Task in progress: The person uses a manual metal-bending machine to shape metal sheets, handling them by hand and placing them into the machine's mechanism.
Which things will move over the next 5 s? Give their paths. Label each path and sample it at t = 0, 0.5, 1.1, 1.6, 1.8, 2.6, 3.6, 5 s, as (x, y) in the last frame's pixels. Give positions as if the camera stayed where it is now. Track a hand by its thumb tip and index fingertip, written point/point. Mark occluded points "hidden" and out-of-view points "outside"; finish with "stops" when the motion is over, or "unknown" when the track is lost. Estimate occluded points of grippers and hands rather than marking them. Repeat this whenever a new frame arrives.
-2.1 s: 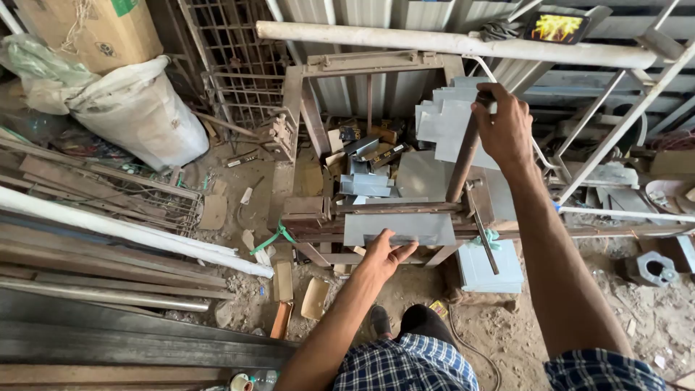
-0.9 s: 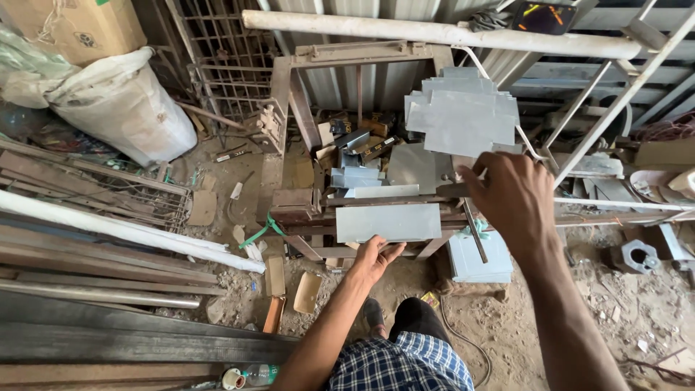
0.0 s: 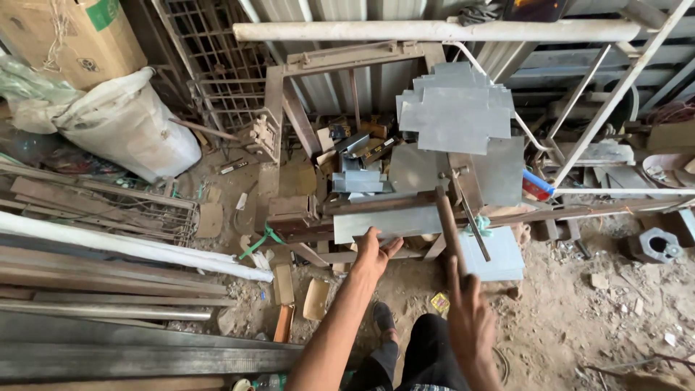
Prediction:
long rusty pipe lever: (453, 241) (451, 236) (447, 247) (447, 247) (447, 247) (465, 242) (443, 129) (443, 129)
folded galvanized metal sheet: (387, 223) (387, 221) (383, 218) (383, 218) (383, 217) (389, 217) (387, 193) (389, 192)
left hand: (379, 229)/(383, 232) (379, 226)/(384, 230) (375, 224)/(380, 229) (374, 223)/(380, 229) (375, 224)/(379, 230) (418, 233)/(402, 205) (413, 205)/(399, 159) (415, 201)/(401, 158)
right hand: (466, 298)/(457, 258) (468, 245)/(473, 229) (502, 211)/(483, 192) (503, 215)/(489, 194) (502, 218)/(484, 195) (502, 215)/(469, 232) (432, 203)/(443, 191) (427, 210)/(443, 186)

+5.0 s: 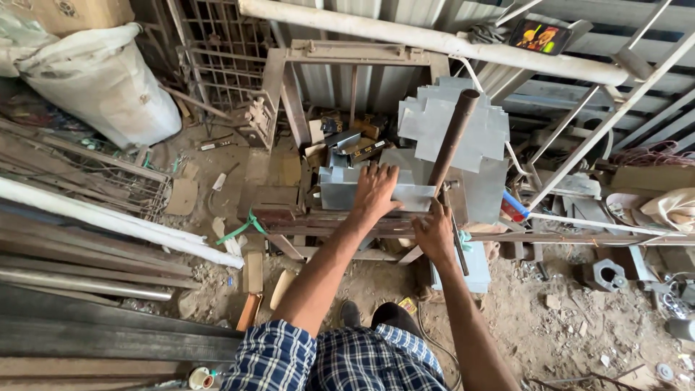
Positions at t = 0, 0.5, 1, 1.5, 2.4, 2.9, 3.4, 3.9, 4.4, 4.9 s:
folded galvanized metal sheet: (378, 197) (378, 197) (377, 201) (367, 199) (369, 220) (337, 142) stops
notched galvanized metal sheet: (454, 134) (454, 134) (454, 134) (454, 134) (454, 134) (454, 134) (454, 134) (456, 130) (504, 142) (507, 241)
left hand: (402, 208)/(394, 164) (403, 210)/(394, 165) (400, 215)/(393, 170) (394, 217)/(392, 167) (362, 230)/(374, 217) (372, 217)/(358, 162) (368, 236)/(362, 193) (364, 242)/(356, 194) (364, 240)/(356, 192) (370, 234)/(357, 194)
right hand: (414, 219)/(432, 197) (414, 219)/(433, 198) (414, 218)/(432, 204) (417, 197)/(430, 209) (400, 263)/(402, 252) (448, 228)/(448, 221) (492, 159)/(503, 146) (483, 158)/(475, 162) (522, 167)/(528, 168) (528, 288)/(537, 277)

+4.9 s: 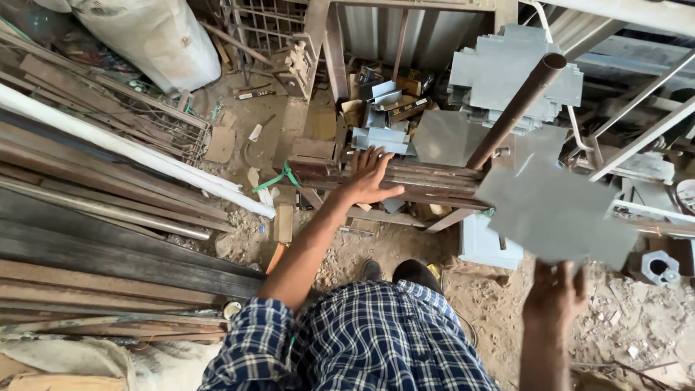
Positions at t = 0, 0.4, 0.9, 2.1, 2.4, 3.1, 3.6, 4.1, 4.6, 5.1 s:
notched galvanized metal sheet: (554, 210) (432, 212) (402, 212) (408, 202) (410, 193) stops
left hand: (400, 192)/(391, 150) (373, 188)/(384, 195) (367, 206)/(349, 200) (369, 185)/(368, 180) (372, 175)/(373, 174) (368, 172)/(369, 167) (368, 170)/(369, 168) (396, 197)/(374, 156) (369, 225)/(369, 163) (356, 184)/(367, 165)
right hand: (566, 262)/(578, 251) (467, 254)/(470, 238) (468, 227)/(458, 222) (470, 218)/(470, 214) (472, 194)/(471, 191) (471, 190)/(470, 184) (474, 184)/(473, 178) (463, 210)/(455, 175) (466, 207)/(466, 166) (465, 200)/(459, 168)

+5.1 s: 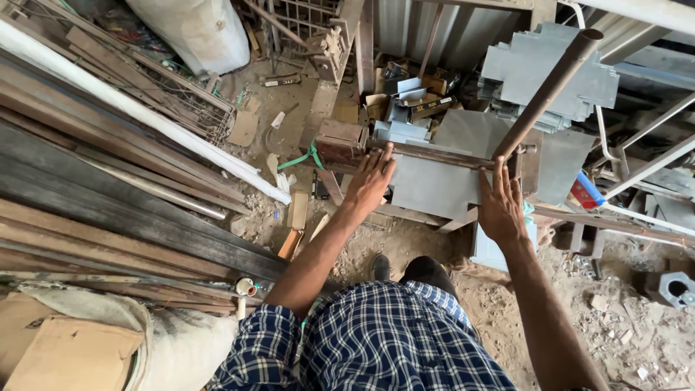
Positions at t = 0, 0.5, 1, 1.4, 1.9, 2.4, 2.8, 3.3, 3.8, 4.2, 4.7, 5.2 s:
right hand: (487, 201)/(484, 168) (491, 199)/(487, 171) (491, 198)/(487, 171) (490, 193)/(487, 172) (491, 193)/(489, 175) (490, 197)/(489, 175) (478, 206)/(489, 180) (491, 197)/(491, 174) (489, 198)/(489, 174) (484, 202)/(484, 177) (510, 208)/(527, 180) (586, 196)/(618, 175)

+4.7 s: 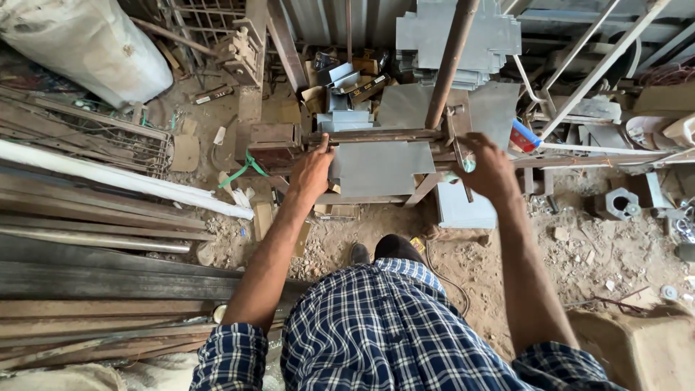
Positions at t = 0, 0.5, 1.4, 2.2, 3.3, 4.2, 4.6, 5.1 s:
left hand: (314, 172)/(331, 149) (317, 169)/(334, 148) (314, 167)/(332, 146) (321, 174)/(336, 149) (323, 161)/(332, 141) (363, 200)/(376, 155) (369, 179)/(380, 156) (368, 180)/(380, 158)
right hand: (451, 169)/(459, 138) (518, 139)/(541, 113) (489, 160)/(487, 160) (491, 155)/(476, 162) (435, 158)/(430, 160) (451, 62)/(486, 34) (458, 36)/(480, 14) (452, 37)/(477, 15)

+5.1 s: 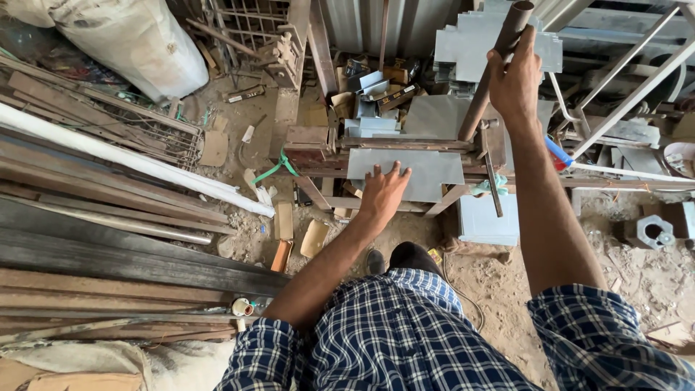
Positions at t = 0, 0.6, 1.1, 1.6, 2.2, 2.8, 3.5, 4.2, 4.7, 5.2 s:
long rusty pipe lever: (494, 72) (493, 68) (504, 106) (501, 134) (481, 149) (461, 190) (513, 134) (496, 72) stops
notched galvanized metal sheet: (405, 174) (405, 171) (405, 175) (401, 175) (402, 175) (396, 174) (406, 155) (411, 131) (414, 200) (422, 199)
left hand: (393, 188)/(407, 167) (393, 190)/(407, 166) (391, 195)/(405, 171) (387, 198)/(402, 175) (387, 201)/(403, 175) (381, 197)/(393, 175) (432, 164)/(423, 145) (430, 143)/(423, 112) (411, 204)/(401, 182) (383, 166)/(377, 130)
right hand: (493, 52)/(521, 32) (495, 52)/(523, 27) (518, 77)/(516, 91) (500, 74)/(511, 106) (495, 158)/(493, 140) (453, 248)/(463, 212) (572, 156)/(530, 131) (453, 147)/(466, 150) (477, 195)/(436, 213) (462, 186)/(440, 191)

